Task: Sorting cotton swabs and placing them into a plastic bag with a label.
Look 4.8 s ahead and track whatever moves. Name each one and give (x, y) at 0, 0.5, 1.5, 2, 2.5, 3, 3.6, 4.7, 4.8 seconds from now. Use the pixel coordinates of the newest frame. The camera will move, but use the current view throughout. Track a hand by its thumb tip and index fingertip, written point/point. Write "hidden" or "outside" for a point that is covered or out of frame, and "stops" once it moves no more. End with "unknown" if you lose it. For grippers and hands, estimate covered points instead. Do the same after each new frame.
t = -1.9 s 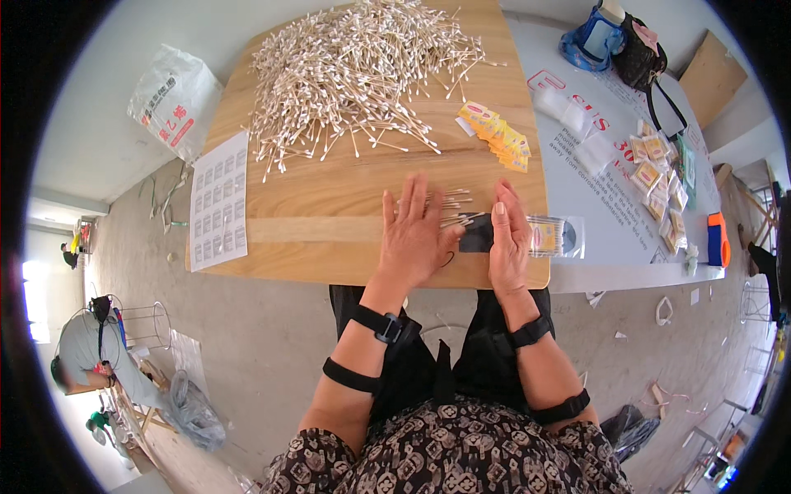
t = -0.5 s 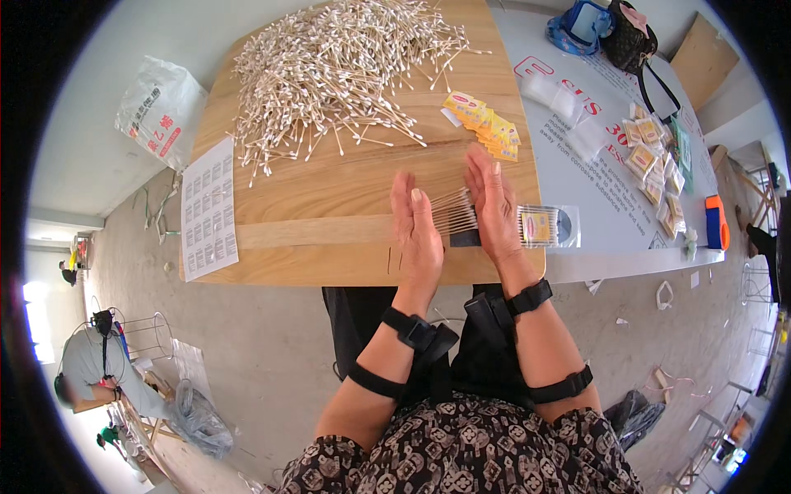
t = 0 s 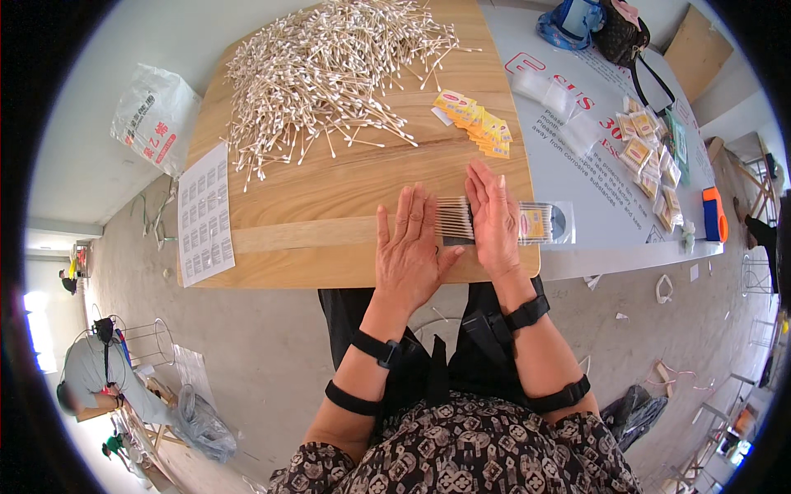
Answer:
bunch of cotton swabs: (454, 217) (447, 218) (457, 221) (458, 220) (470, 219) (499, 222) (509, 223) (526, 225) (526, 225)
left hand: (458, 242)/(431, 195) (451, 235)/(422, 191) (459, 253)/(444, 201) (464, 252)/(446, 201) (478, 254)/(457, 200) (508, 257)/(490, 205) (480, 205)/(458, 176) (397, 131)/(379, 103) (397, 133)/(376, 110)
right hand: (502, 176)/(475, 163) (496, 182)/(478, 166) (470, 240)/(466, 209) (469, 236)/(467, 210) (514, 237)/(531, 193) (512, 237)/(527, 195) (557, 205)/(546, 211) (563, 226)/(574, 210) (518, 233)/(527, 213)

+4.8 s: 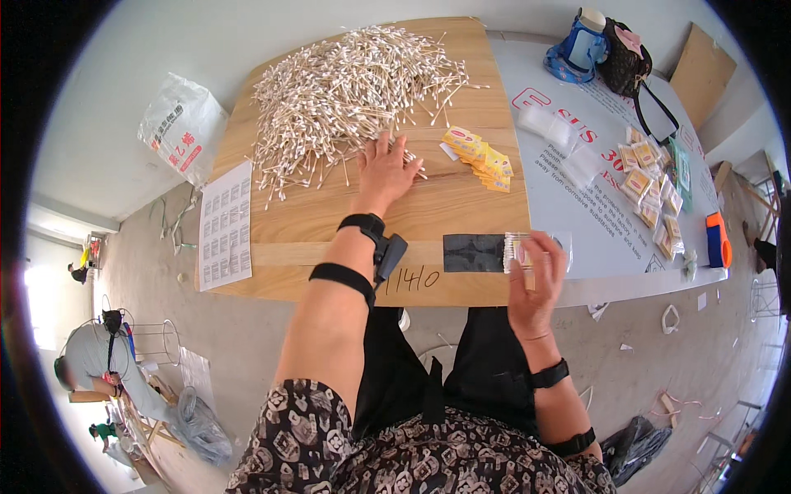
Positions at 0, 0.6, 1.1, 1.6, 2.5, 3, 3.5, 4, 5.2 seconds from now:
bunch of cotton swabs: (395, 157) (406, 209) (402, 213) (413, 215) (416, 223) (425, 234) (432, 243) stops
left hand: (414, 165)/(396, 141) (388, 217)/(388, 189) (382, 215)/(385, 190) (407, 225)/(415, 207) (394, 216)/(399, 190) (411, 210)/(423, 186) (404, 207)/(411, 180) (390, 208)/(396, 179) (392, 189)/(390, 183)
right hand: (518, 262)/(526, 243) (429, 248)/(438, 226) (450, 257)/(454, 253) (453, 261)/(456, 258) (448, 248)/(454, 238) (435, 212)/(440, 206) (445, 192)/(447, 182) (452, 206)/(453, 201) (433, 191)/(438, 188)

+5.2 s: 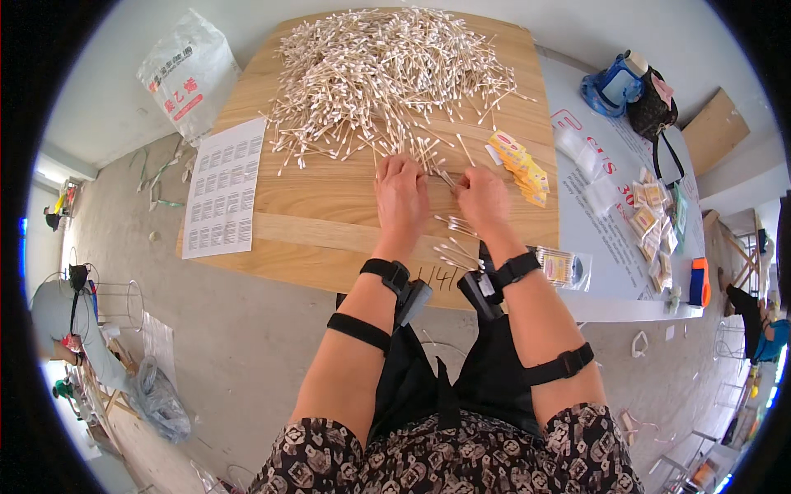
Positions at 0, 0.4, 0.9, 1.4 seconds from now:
bunch of cotton swabs: (457, 241) (460, 240) (477, 225) (477, 249)
left hand: (419, 179)/(419, 172) (442, 209)/(441, 177) (480, 240)/(470, 192) (447, 220)/(433, 198)
right hand: (459, 189)/(464, 186) (471, 221)/(473, 216) (516, 246)/(514, 239) (511, 218)/(499, 204)

